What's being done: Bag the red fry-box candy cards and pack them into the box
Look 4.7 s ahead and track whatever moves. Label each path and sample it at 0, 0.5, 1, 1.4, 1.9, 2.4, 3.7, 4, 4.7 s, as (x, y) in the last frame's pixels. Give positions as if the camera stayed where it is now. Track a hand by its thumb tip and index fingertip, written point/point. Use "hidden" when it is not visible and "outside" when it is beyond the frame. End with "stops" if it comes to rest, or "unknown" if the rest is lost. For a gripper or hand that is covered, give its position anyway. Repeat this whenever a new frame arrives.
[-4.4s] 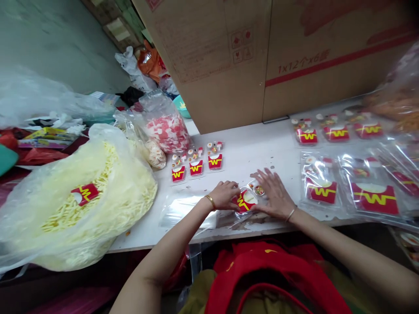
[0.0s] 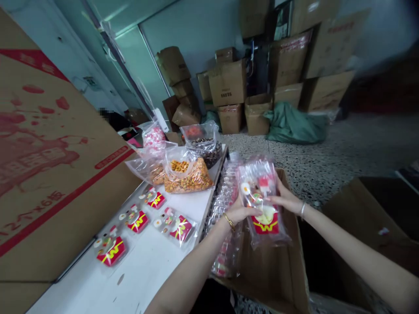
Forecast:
stack of bagged candy cards: (262, 205) (252, 197) (256, 196) (259, 195) (255, 194) (256, 187) (266, 208) stops
bagged fry-box candy card: (177, 227) (177, 227) (177, 227) (179, 230) (173, 208) (257, 219) hidden hidden hidden
red fry-box candy card: (154, 198) (154, 198) (154, 198) (154, 198) (154, 198) (154, 198) (170, 224) (160, 306) outside
left hand: (264, 215)/(258, 191) (247, 207)/(241, 185) (167, 215)/(161, 215) (166, 220)/(161, 222) (145, 187)/(143, 187) (251, 209)/(254, 210) (166, 239)/(168, 237) outside unknown
right hand: (266, 197)/(270, 170) (257, 222)/(267, 195) unknown

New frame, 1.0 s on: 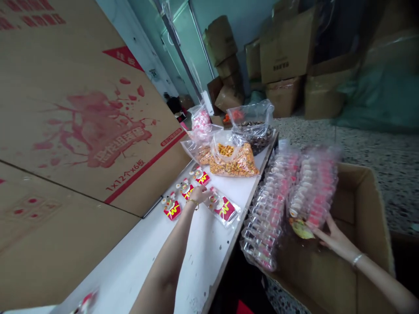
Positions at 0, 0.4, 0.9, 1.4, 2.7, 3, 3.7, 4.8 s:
stack of bagged candy cards: (308, 193) (315, 192) (306, 189) (309, 181) (317, 205) stops
bagged fry-box candy card: (223, 208) (223, 207) (236, 191) (334, 226) hidden hidden hidden hidden
red fry-box candy card: (201, 176) (201, 176) (201, 176) (201, 176) (208, 199) (195, 267) outside outside
left hand: (212, 191)/(207, 190) (211, 195)/(207, 195) (202, 164)/(200, 164) (322, 211)/(325, 213) (212, 212)/(213, 210) outside/(187, 306) outside outside

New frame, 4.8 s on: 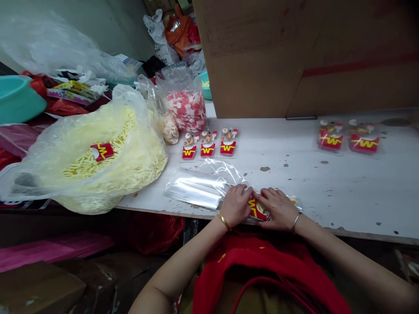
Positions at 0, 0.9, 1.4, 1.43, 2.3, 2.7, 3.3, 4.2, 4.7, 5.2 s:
red fry-box candy card: (262, 208) (277, 199) (308, 190) (308, 190) (284, 194) (337, 203) (397, 179) (409, 186) (415, 190) (415, 190)
red fry-box candy card: (364, 139) (364, 139) (364, 139) (364, 139) (364, 139) (364, 139) (364, 139) (271, 194) (261, 205) (266, 205)
red fry-box candy card: (330, 137) (330, 137) (330, 137) (330, 137) (330, 137) (330, 137) (319, 128) (291, 143) stops
clear plastic sleeve: (219, 179) (239, 177) (253, 180) (254, 179) (267, 199) (325, 210) (387, 182) (404, 187) (414, 190) (414, 190)
clear plastic sleeve: hidden hidden hidden hidden hidden hidden hidden (200, 184) (213, 182) (236, 181)
left hand: (249, 205)/(253, 190) (259, 203)/(262, 198) (289, 191)/(295, 180) (290, 193)/(297, 181) (332, 179)/(323, 178) (368, 155)/(356, 159) (352, 145)/(357, 136) (223, 187)/(218, 186) (236, 187)/(233, 190) (259, 203)/(260, 188)
right hand: (261, 221)/(252, 193) (268, 205)/(273, 182) (301, 210)/(298, 177) (302, 208)/(302, 176) (325, 182)/(317, 178) (375, 160)/(370, 165) (384, 183)/(409, 170) (278, 208)/(271, 178) (266, 224)/(257, 188) (264, 218)/(258, 187)

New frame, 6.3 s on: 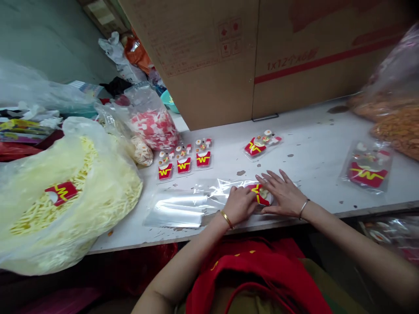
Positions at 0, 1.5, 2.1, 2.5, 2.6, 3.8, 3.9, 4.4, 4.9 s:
red fry-box candy card: (265, 194) (261, 208) (277, 201) (321, 160) (324, 158) (325, 167) stops
red fry-box candy card: (260, 145) (260, 145) (260, 145) (260, 140) (260, 140) (234, 211) (237, 210) (239, 208) (250, 203)
clear plastic sleeve: (229, 194) (254, 215) (277, 203) (321, 160) (323, 159) (325, 167) stops
clear plastic sleeve: hidden hidden hidden hidden hidden (174, 211) (179, 210) (199, 188) (220, 180)
left hand: (258, 205)/(256, 200) (295, 181)/(288, 181) (287, 157)/(282, 161) (281, 147)/(281, 137) (272, 151)/(273, 141) (205, 202)/(204, 207) (209, 200)/(209, 204) (226, 211)/(227, 192) (227, 203)/(224, 207)
right hand: (261, 210)/(257, 178) (293, 185)/(292, 188) (290, 188)/(294, 172) (304, 174)/(311, 159) (308, 170)/(316, 155) (238, 224)/(222, 202) (241, 223)/(226, 201) (245, 221)/(229, 195) (254, 217)/(244, 188)

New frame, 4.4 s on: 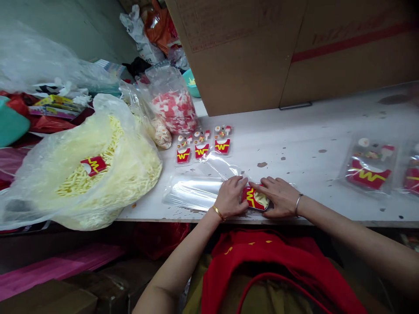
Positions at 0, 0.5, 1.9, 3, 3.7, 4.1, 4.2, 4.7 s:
red fry-box candy card: (259, 198) (270, 195) (275, 172) (262, 192) (320, 178) (356, 170) (366, 167) (366, 167)
red fry-box candy card: (222, 141) (222, 141) (222, 141) (222, 141) (222, 140) (237, 148) (257, 166) (266, 190)
clear plastic sleeve: (221, 173) (239, 167) hidden (256, 194) (315, 180) (354, 170) (366, 167) (366, 167)
left hand: (247, 199)/(249, 180) (248, 192)/(244, 195) (269, 174)/(273, 170) (325, 159)/(314, 162) (251, 141)/(246, 135) (251, 161)/(249, 159) (265, 181)/(262, 177) (225, 197)/(219, 192)
right hand: (266, 212)/(251, 184) (276, 209)/(267, 179) (288, 171)/(284, 161) (325, 170)/(323, 179) unknown

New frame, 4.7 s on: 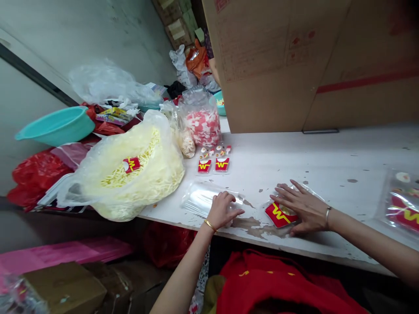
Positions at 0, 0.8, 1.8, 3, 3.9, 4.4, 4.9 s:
red fry-box candy card: (285, 211) (286, 217) (303, 207) (289, 217) (416, 215) (409, 215) (409, 215)
red fry-box candy card: (222, 160) (222, 160) (222, 160) (222, 160) (224, 159) (286, 207) (277, 212)
clear plastic sleeve: (213, 199) (238, 189) (268, 189) (285, 220) (415, 215) (409, 215) (409, 215)
left hand: (244, 210)/(238, 204) (268, 212)/(269, 204) (293, 220)/(290, 222) (338, 192)/(331, 196) (238, 165)/(235, 164) (276, 217)/(273, 209) (240, 202)/(239, 205)
right hand: (292, 232)/(272, 198) (286, 231)/(272, 200) (296, 214)/(300, 190) (331, 207)/(329, 212) (410, 185)/outside (289, 227)/(273, 191) (277, 227)/(266, 195)

